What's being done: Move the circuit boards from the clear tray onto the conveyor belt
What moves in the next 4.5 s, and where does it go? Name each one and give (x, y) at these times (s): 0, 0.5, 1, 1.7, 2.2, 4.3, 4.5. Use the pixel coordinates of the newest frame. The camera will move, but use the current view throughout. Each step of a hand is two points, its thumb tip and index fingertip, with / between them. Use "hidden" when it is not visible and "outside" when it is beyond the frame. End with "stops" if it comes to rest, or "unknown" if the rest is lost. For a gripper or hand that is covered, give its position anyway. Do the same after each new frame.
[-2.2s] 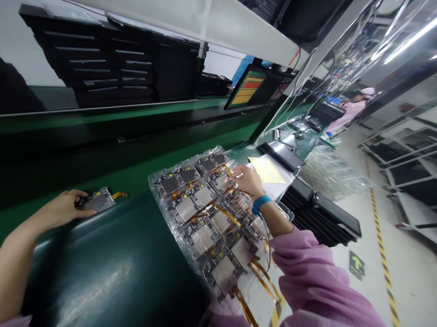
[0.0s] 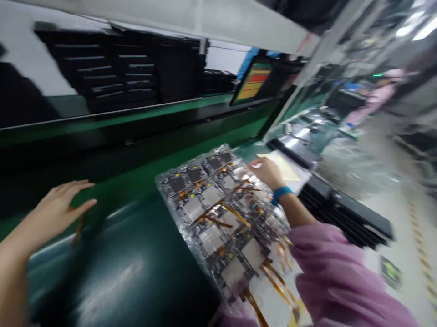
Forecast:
circuit board with orange ribbon cable: hidden hidden (146, 234) (217, 243) (210, 240) stops
circuit board with orange ribbon cable: hidden hidden hidden hidden hidden (53, 191) (63, 191)
right hand: (251, 168)/(251, 168) (243, 175)/(245, 175) (200, 270)/(198, 247) (233, 224)/(235, 234) (222, 227)/(228, 233) (245, 195)/(239, 185) (250, 211)/(241, 201)

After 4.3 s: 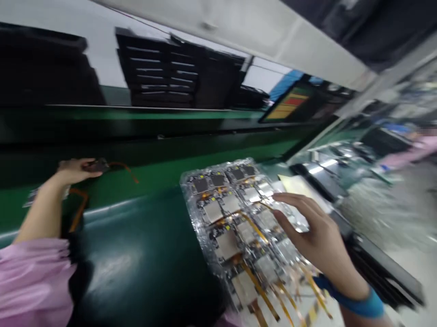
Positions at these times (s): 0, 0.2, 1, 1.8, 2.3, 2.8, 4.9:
circuit board with orange ribbon cable: (96, 166) (101, 168) (258, 233) (245, 236) (247, 236) (248, 230) (248, 230)
circuit board with orange ribbon cable: (33, 197) (33, 197) (33, 197) hidden hidden (117, 177) hidden
left hand: (109, 167)/(99, 165) (111, 164)/(97, 161) (247, 235)/(256, 223) unknown
right hand: (279, 213)/(274, 201) (285, 228)/(279, 216) (282, 235)/(279, 238) (259, 231)/(265, 239) (259, 227)/(274, 237) (263, 225)/(278, 239) unknown

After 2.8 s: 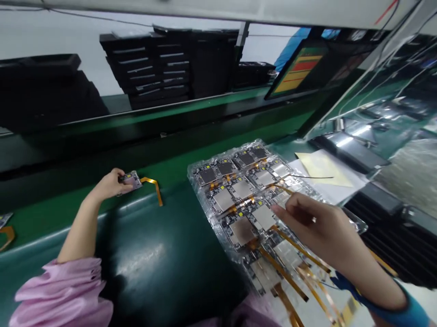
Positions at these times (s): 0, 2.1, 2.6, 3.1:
circuit board with orange ribbon cable: hidden (56, 199) (71, 190) (109, 182)
left hand: (133, 185)/(124, 174) (68, 201)/(61, 198) (81, 189)/(52, 182) (106, 174)/(97, 167)

